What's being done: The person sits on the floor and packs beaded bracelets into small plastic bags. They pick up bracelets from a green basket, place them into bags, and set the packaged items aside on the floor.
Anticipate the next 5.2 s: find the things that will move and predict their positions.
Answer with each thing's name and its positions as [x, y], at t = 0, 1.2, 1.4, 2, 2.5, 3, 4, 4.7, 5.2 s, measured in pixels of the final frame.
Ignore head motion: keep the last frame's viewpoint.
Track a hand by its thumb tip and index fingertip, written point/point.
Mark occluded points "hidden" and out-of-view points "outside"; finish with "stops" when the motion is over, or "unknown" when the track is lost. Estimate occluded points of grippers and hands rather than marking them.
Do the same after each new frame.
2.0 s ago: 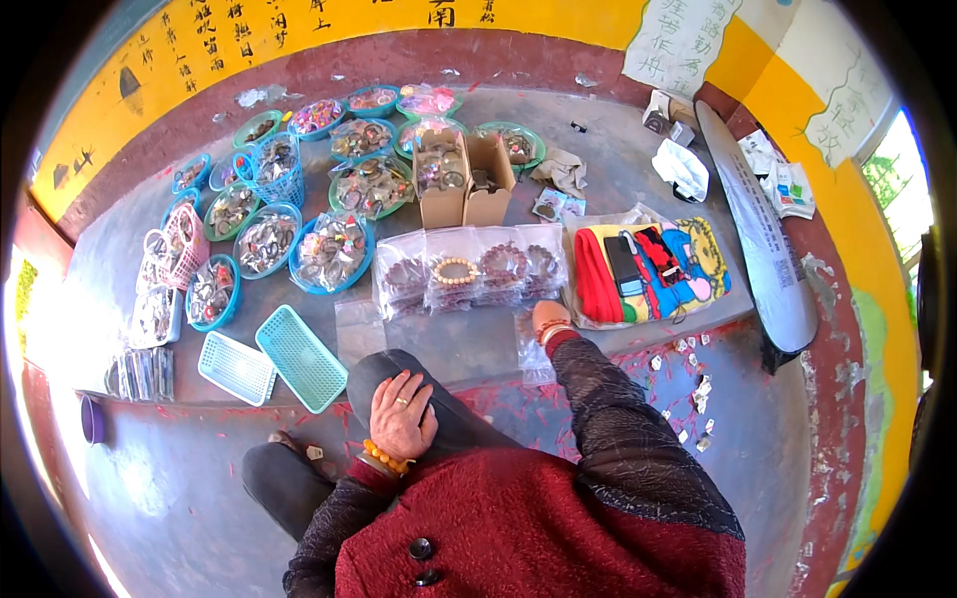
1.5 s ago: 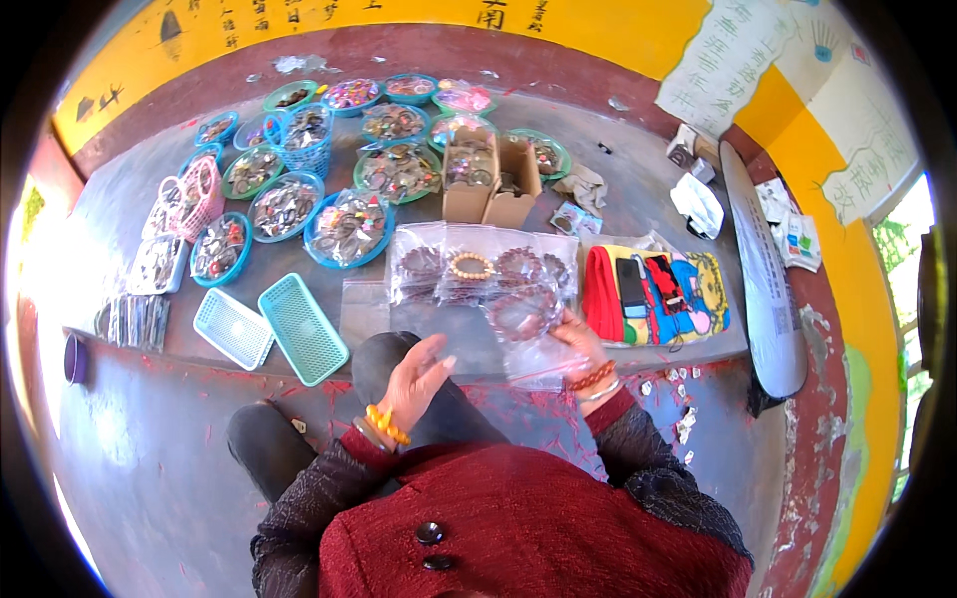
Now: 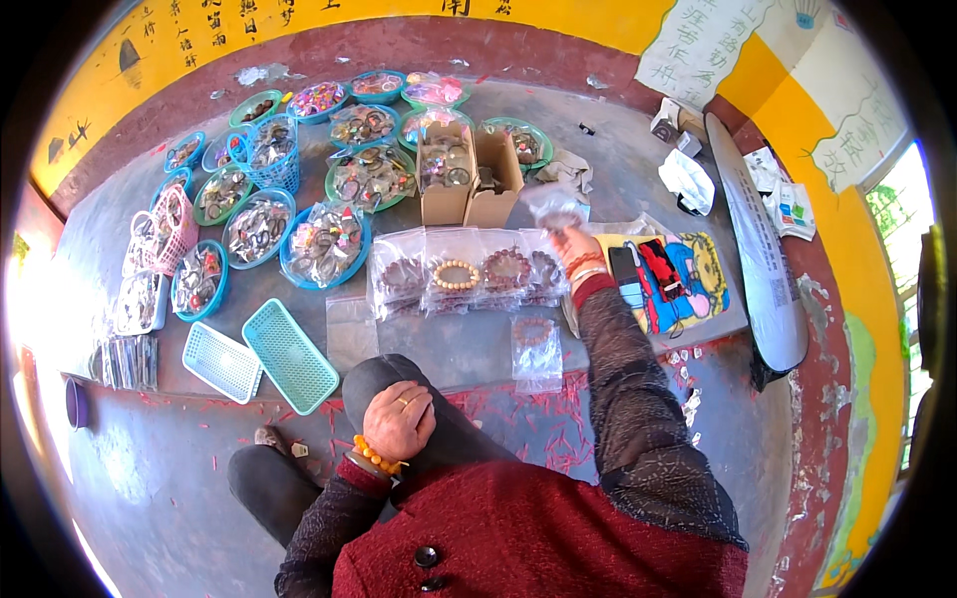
bagged reddish-brown bead bracelet: [556, 208] [541, 263] [541, 263] [541, 263] [541, 263] [541, 263] [541, 263] hidden hidden
bagged brown bead bracelet: [535, 347] [535, 347] [535, 347] [535, 347] [533, 339] [374, 425] [515, 313] [543, 254] [542, 260]
left hand: [419, 404]/[419, 394] [428, 407]/[428, 396] [423, 409]/[425, 396] [431, 406]/[431, 394] [431, 407]/[429, 398] [391, 396]/[408, 367] [372, 408]/[388, 407] stops
right hand: [566, 226]/[564, 223] [557, 279]/[552, 282] [560, 287]/[554, 290] [512, 332]/[522, 325] [546, 317]/[542, 314] [447, 380]/[420, 330] [550, 299]/[536, 296] [559, 260]/[555, 258] [561, 269]/[555, 270]

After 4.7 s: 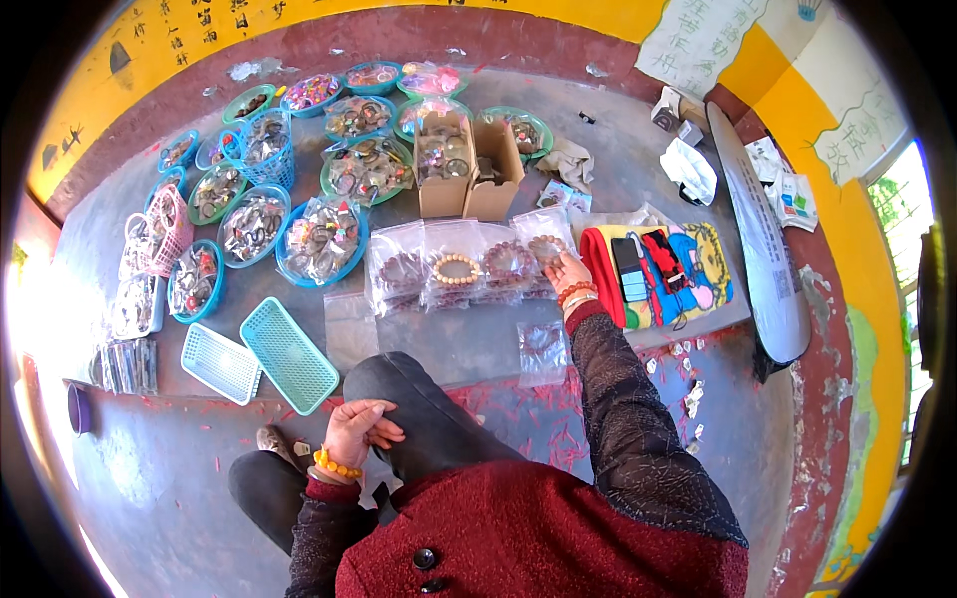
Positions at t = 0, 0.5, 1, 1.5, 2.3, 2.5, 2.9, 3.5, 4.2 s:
bagged dark bead bracelet: [541, 345] [541, 345] [541, 345] [542, 353] [557, 218] [549, 240] [548, 248] stops
left hand: [376, 406]/[390, 407] [375, 406]/[389, 406] [375, 407]/[390, 407] [378, 406]/[392, 406] [377, 404]/[392, 403] [377, 405]/[393, 405] [377, 404]/[393, 405] [376, 404]/[392, 409] [258, 555]/[231, 539]
right hand: [563, 251]/[558, 249] [565, 260]/[559, 261] [553, 315]/[552, 311] [552, 335]/[550, 329] [565, 231]/[562, 232] [561, 245]/[559, 244] [566, 259]/[564, 266] [562, 264]/[557, 280] [385, 400]/[370, 379]

